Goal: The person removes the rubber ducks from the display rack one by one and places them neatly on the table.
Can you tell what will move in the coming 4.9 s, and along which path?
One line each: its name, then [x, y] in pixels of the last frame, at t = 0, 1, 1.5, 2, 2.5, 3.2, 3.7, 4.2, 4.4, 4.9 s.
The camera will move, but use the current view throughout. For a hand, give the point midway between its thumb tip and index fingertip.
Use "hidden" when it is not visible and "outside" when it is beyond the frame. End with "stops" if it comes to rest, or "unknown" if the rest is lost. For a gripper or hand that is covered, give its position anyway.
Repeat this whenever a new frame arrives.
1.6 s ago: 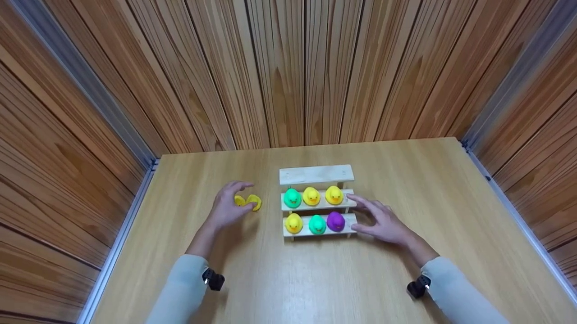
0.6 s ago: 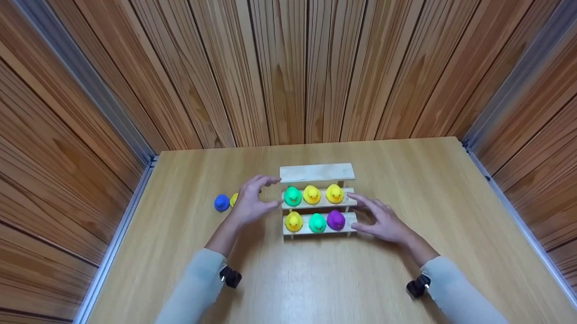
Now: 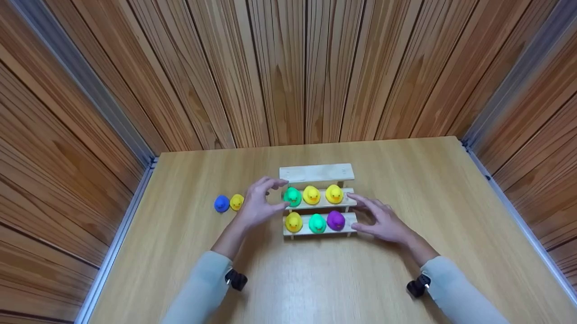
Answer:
green rubber duck: [292, 196] [293, 197] [292, 197] [286, 198] [272, 202] [257, 211] [256, 219] stops
left hand: [293, 194] [302, 196] [301, 196] [293, 196] [278, 202] [263, 210] [263, 218] stops

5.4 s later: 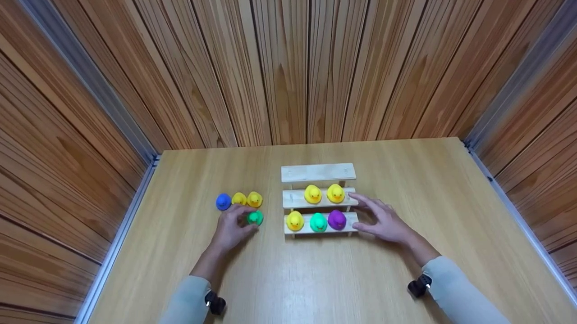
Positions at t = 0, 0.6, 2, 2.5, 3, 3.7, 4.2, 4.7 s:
left hand: [262, 219] [264, 214] [291, 195] [305, 192] [316, 192] [320, 194] stops

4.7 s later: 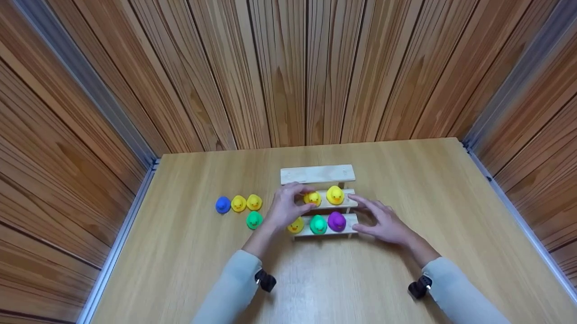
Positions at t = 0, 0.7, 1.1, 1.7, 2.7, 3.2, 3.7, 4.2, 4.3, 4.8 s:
yellow rubber duck: [312, 198] [311, 198] [301, 198] [287, 200] [253, 207] [239, 211] [237, 217] stops
left hand: [320, 198] [318, 198] [308, 197] [292, 199] [258, 209] [244, 212] [241, 218] [245, 223] stops

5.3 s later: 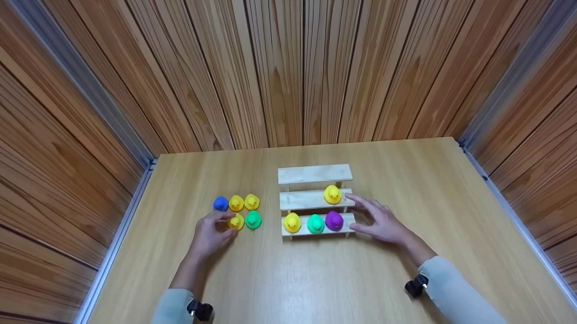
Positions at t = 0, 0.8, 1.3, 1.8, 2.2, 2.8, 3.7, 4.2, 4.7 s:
left hand: [240, 223] [244, 216] [255, 210] [269, 204] [281, 201] [298, 196] [332, 193] [341, 194] [343, 194]

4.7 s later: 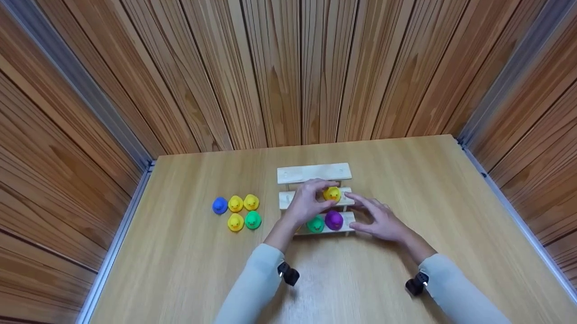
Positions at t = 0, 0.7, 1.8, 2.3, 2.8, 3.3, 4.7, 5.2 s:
yellow rubber duck: [332, 193] [332, 195] [326, 196] [316, 196] [302, 195] [287, 194] [220, 202] [217, 209]
left hand: [342, 193] [343, 195] [337, 194] [326, 195] [312, 194] [295, 193] [226, 201] [222, 207]

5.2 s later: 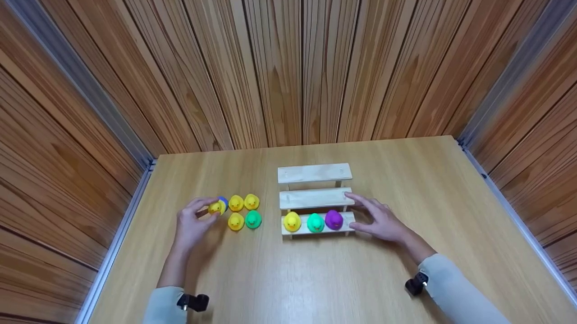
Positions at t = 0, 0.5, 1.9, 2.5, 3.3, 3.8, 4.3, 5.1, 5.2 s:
yellow rubber duck: [217, 208] [219, 216] [219, 223] stops
left hand: [222, 207] [225, 214] [224, 224] [228, 219] [239, 213] [255, 211] [273, 214] [292, 214] [292, 215]

